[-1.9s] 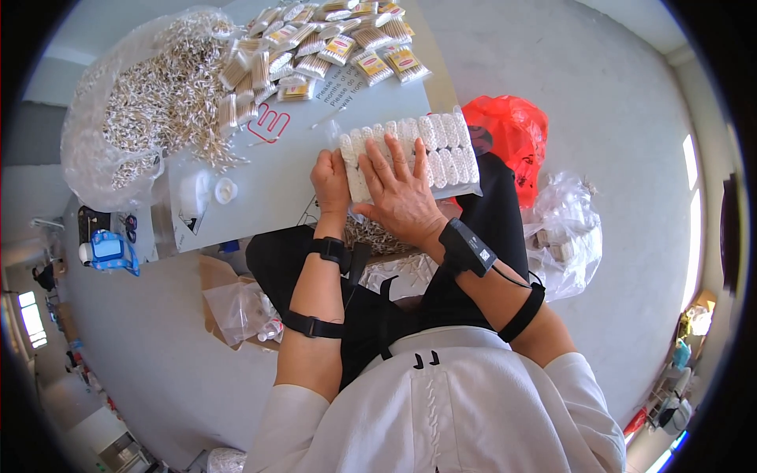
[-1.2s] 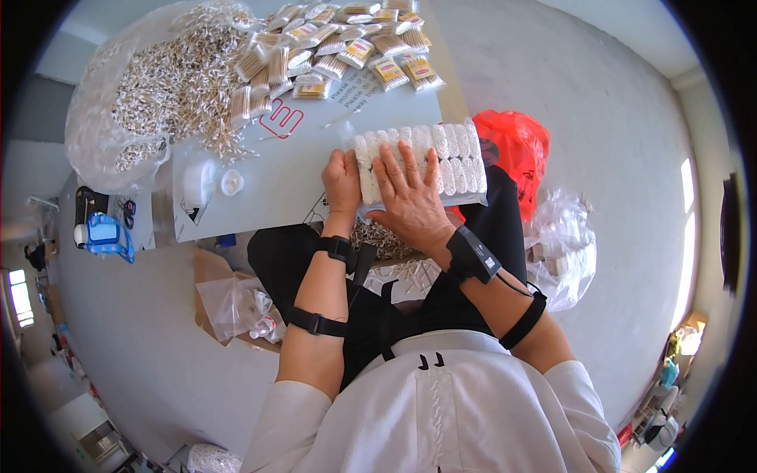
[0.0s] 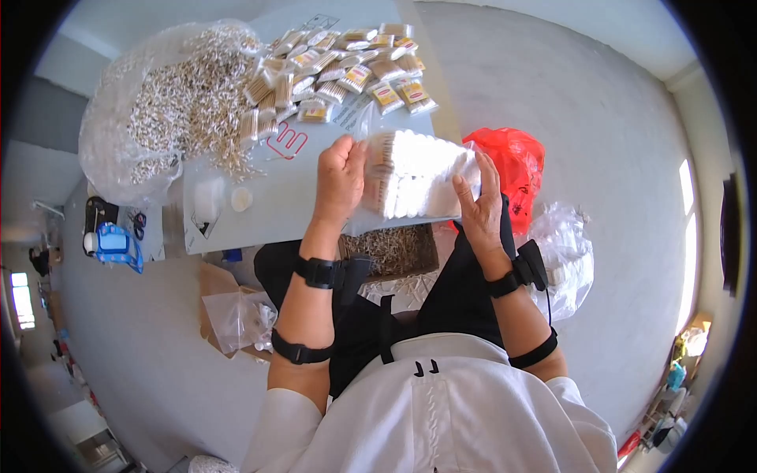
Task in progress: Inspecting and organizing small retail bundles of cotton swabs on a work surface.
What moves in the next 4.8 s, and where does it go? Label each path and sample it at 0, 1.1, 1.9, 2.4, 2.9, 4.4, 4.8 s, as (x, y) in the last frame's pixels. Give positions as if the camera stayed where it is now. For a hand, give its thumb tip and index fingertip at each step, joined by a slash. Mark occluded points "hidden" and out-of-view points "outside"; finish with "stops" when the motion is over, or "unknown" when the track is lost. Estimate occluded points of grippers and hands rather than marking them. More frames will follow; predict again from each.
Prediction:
clear plastic bag of cotton swab packs: (419, 174) (385, 176) (398, 185) (399, 185) (402, 184) (358, 211) (390, 206)
left hand: (364, 143)/(355, 165) (339, 185)/(330, 180) (373, 176)/(365, 172) (377, 170)/(371, 164) (378, 169)/(375, 165) (269, 178)/(280, 187) (297, 171)/(290, 199)
right hand: (453, 178)/(477, 153) (421, 151)/(416, 139) (418, 162)/(421, 148) (410, 154)/(421, 148) (414, 161)/(424, 151) (415, 229)/(436, 167) (447, 196)/(439, 167)

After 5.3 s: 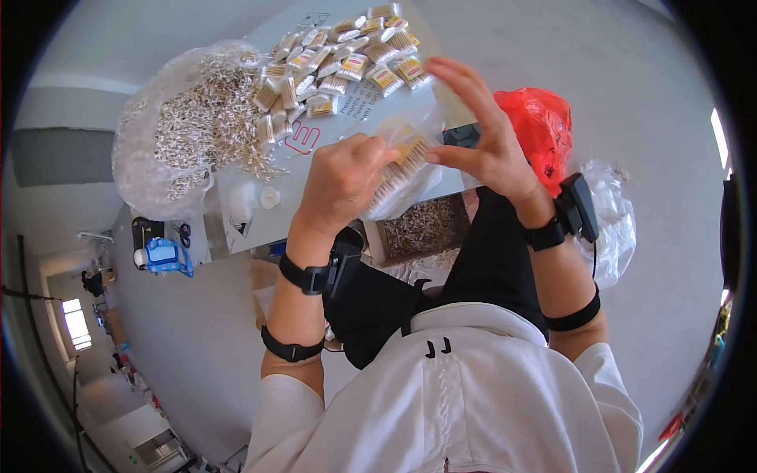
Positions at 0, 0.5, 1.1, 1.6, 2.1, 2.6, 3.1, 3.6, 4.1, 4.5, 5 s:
clear plastic bag of cotton swab packs: (400, 168) (392, 175) (391, 154) (394, 157) (396, 164) (387, 165) stops
left hand: (391, 155)/(379, 152) (379, 182)/(366, 178) (377, 157)/(365, 160) (379, 154)/(367, 154) (376, 160)/(367, 156) (374, 173)/(360, 157) (377, 165)/(366, 153) (376, 167)/(364, 157) (380, 175)/(372, 158) (378, 179)/(367, 163) (374, 170)/(366, 162)
right hand: (438, 136)/(442, 74) (413, 154)/(413, 144) (412, 134)/(417, 129) (417, 137)/(421, 129) (415, 150)/(423, 139) (412, 153)/(419, 141) (403, 149)/(412, 137) (404, 166)/(393, 135) (407, 170)/(403, 146) (408, 170)/(409, 152) (408, 158)/(410, 148)

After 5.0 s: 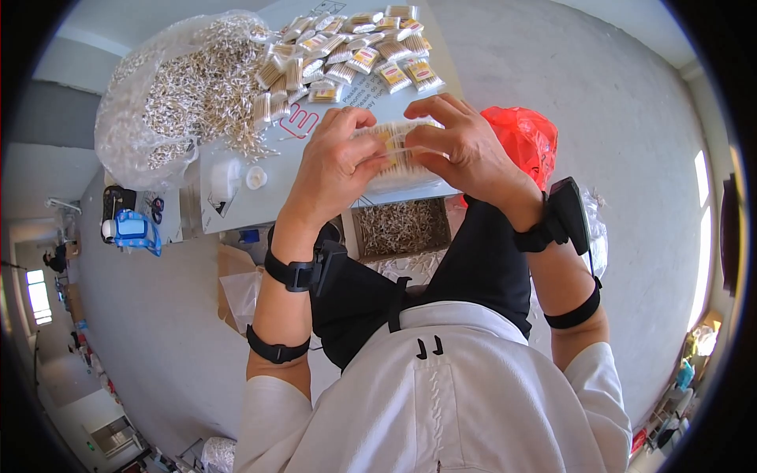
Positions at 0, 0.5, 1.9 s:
clear plastic bag of cotton swab packs: (400, 154) (399, 153) (359, 132)
left hand: (382, 160)/(376, 150) (380, 148)/(375, 145) (295, 135)/(297, 140)
right hand: (419, 152)/(424, 142) (415, 146)/(422, 139) (557, 190)/(556, 192)

